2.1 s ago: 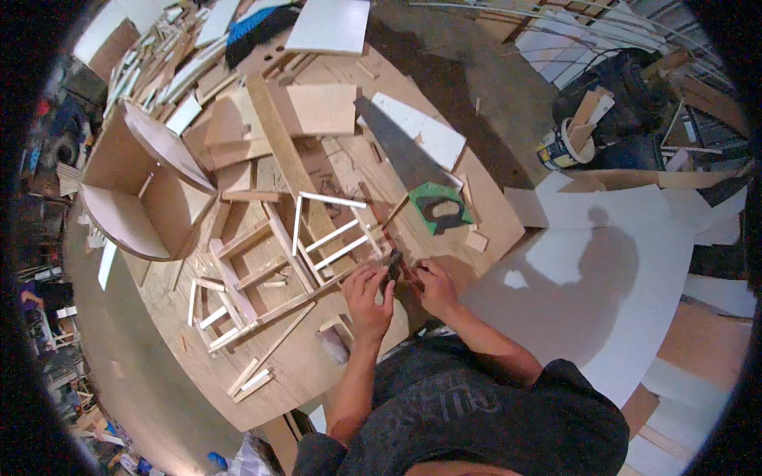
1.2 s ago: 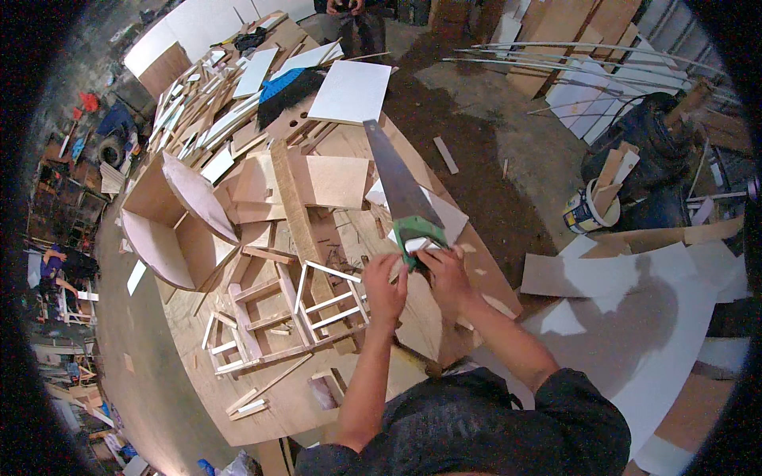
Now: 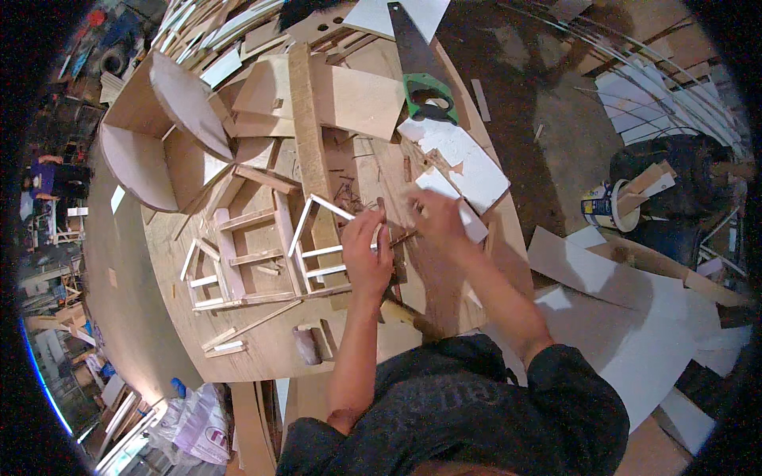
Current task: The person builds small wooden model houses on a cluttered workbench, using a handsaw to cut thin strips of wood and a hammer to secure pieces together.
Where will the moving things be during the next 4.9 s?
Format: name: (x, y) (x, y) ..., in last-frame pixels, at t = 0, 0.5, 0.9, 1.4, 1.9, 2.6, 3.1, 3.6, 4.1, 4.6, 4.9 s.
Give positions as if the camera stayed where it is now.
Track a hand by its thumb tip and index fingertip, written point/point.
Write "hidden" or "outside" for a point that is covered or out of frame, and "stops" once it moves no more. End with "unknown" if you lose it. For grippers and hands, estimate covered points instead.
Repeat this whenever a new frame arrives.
claw hammer with wooden handle: (402, 313) (402, 313) (402, 313) (402, 313) (402, 313) (402, 313) (395, 304) (410, 328) (393, 335) stops
thin wooden stick: (402, 238) (402, 238) (402, 238) (424, 165) (429, 154) stops
left hand: (384, 229)/(381, 213) (378, 307)/(380, 296) (385, 312)/(387, 302) (412, 210)/(411, 195) (404, 104)/(402, 91) (385, 192)/(382, 172) (308, 318)/(306, 306) (299, 318)/(293, 304) (300, 287)/(300, 274) (294, 294)/(298, 283) (292, 300)/(296, 291)
right hand: (410, 211)/(405, 196) (402, 281)/(398, 273) (424, 276)/(428, 269) (445, 209)/(450, 200) (437, 95)/(434, 83) (423, 177)/(426, 166) (398, 308)/(402, 292) (407, 333)/(413, 319) (356, 319)/(366, 303) (379, 261)/(400, 246) (369, 272)/(383, 259)

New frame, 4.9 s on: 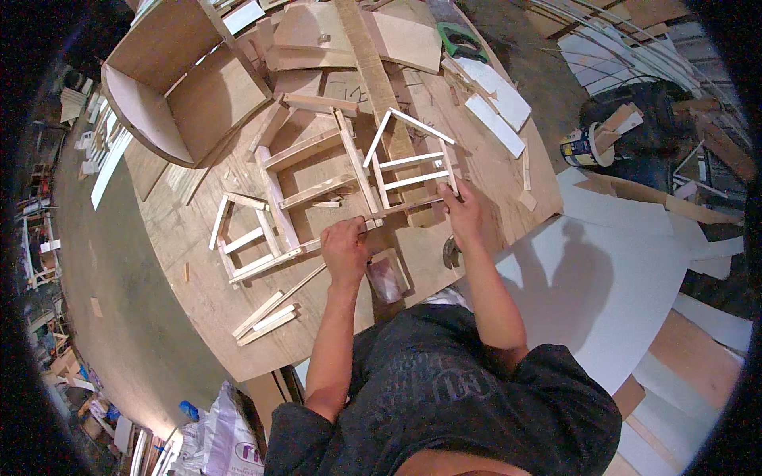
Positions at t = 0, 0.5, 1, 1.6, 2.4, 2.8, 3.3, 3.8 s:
claw hammer with wooden handle: (458, 252) (458, 252) (468, 253) (470, 247) (420, 250) (417, 251) (416, 246) (421, 241)
wooden model house frame: (333, 186) (333, 190) (343, 181) stops
left hand: (357, 234)/(363, 221) (361, 234)/(359, 216) (403, 219)/(402, 202) (406, 215)/(409, 202) (405, 217)/(414, 200) (402, 217)/(412, 201) stops
right hand: (438, 188)/(443, 178) (438, 191)/(443, 179) (455, 267)/(467, 245) (470, 250)/(479, 233) (420, 263)/(427, 233) (421, 261)/(424, 232) (418, 257)/(421, 228) (425, 256)/(426, 228)

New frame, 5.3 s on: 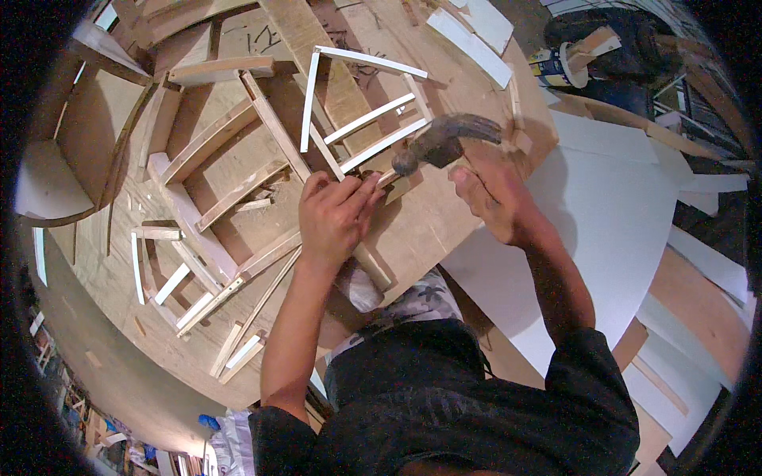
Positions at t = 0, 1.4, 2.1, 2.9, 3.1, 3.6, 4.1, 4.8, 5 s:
claw hammer with wooden handle: (454, 157) (403, 238) (383, 255) (442, 173) (421, 200) (433, 204) (440, 187) (432, 189) (428, 173)
right hand: (456, 175)/(449, 164) (411, 264)/(397, 222) (403, 279)/(385, 231) (445, 200)/(446, 170) (438, 214)/(437, 190) (444, 228)/(440, 194) (443, 216)/(440, 182) (435, 216)/(437, 197) (441, 195)/(444, 168)

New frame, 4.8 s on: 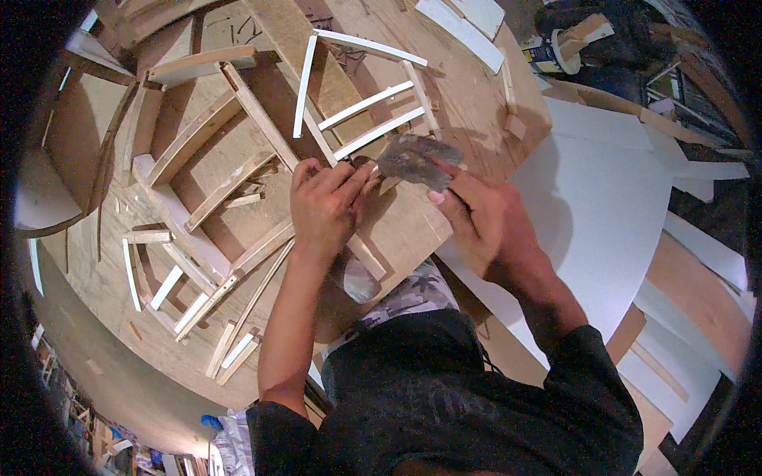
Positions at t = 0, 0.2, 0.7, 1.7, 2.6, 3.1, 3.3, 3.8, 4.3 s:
claw hammer with wooden handle: (429, 171) (425, 155) (411, 135) (422, 153) (449, 165) (448, 195) (446, 197) (459, 201) (440, 201)
right hand: (433, 199)/(434, 180) (439, 177)/(441, 150) (435, 141)/(431, 122) (424, 174)/(423, 154) (447, 186)/(442, 175) (452, 197)/(435, 194) (457, 194)/(433, 196) (467, 198)/(449, 201) (451, 197)/(433, 209)

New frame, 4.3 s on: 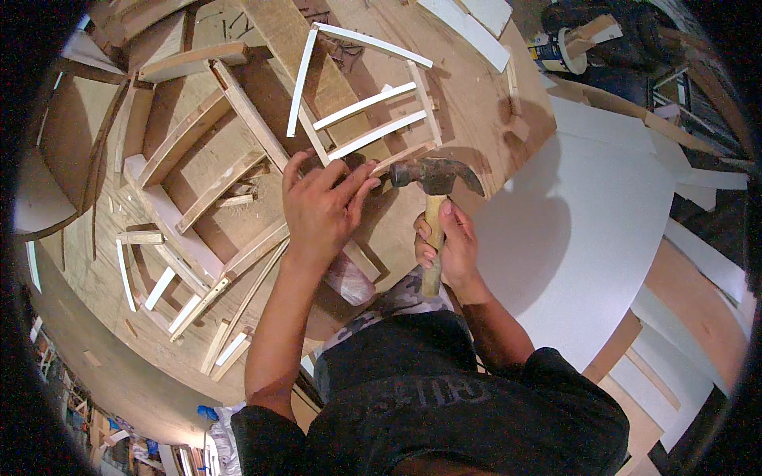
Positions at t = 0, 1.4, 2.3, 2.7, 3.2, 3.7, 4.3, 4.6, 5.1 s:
claw hammer with wooden handle: (436, 205) (478, 190) (379, 156) (402, 175) (422, 192) (425, 204) (424, 219) (419, 224) (442, 195)
left hand: (373, 181)/(372, 165) (366, 188)/(357, 172) stops
right hand: (447, 201)/(428, 212) (462, 193)/(460, 183) (400, 171)/(388, 135) (419, 189)/(407, 157) (431, 207)/(423, 174) (428, 216)/(414, 169) (412, 226)/(422, 190) (403, 229)/(417, 191) (439, 209)/(435, 180)

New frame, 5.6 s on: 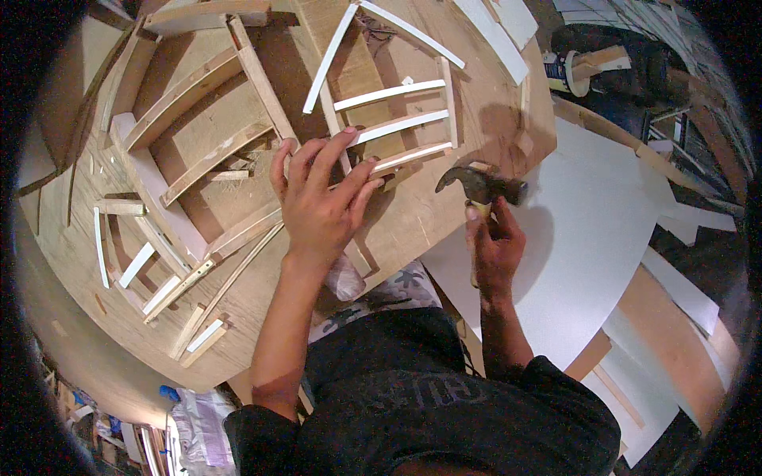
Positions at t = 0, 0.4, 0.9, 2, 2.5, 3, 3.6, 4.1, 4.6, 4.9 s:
claw hammer with wooden handle: (480, 205) (454, 200) (439, 197) (432, 189) (415, 190) (415, 190) (415, 190) (415, 190) (415, 190) (427, 202)
wooden model house frame: (252, 143) (254, 140) (258, 134) (252, 136) (257, 133) (262, 131) (276, 140) stops
small metal nail: hidden hidden hidden hidden hidden (386, 166) (488, 184) (478, 178) (476, 174) (478, 164)
left hand: (372, 185)/(371, 164) (381, 181)/(381, 160) (374, 168)/(378, 162) (371, 164)/(371, 159) (373, 162)/(376, 157) (378, 170)/(379, 167) (485, 177)/(483, 172) (473, 175)/(480, 167) (469, 173)/(477, 166) (468, 164)/(476, 157)
right hand: (471, 211)/(476, 205) (448, 209)/(465, 180) (439, 207)/(457, 175) (436, 200)/(451, 167) (410, 146)/(437, 112) (416, 145)/(439, 115) (487, 187)/(492, 178) (480, 178)/(481, 172) (466, 197)/(476, 182) (439, 225)/(453, 203)

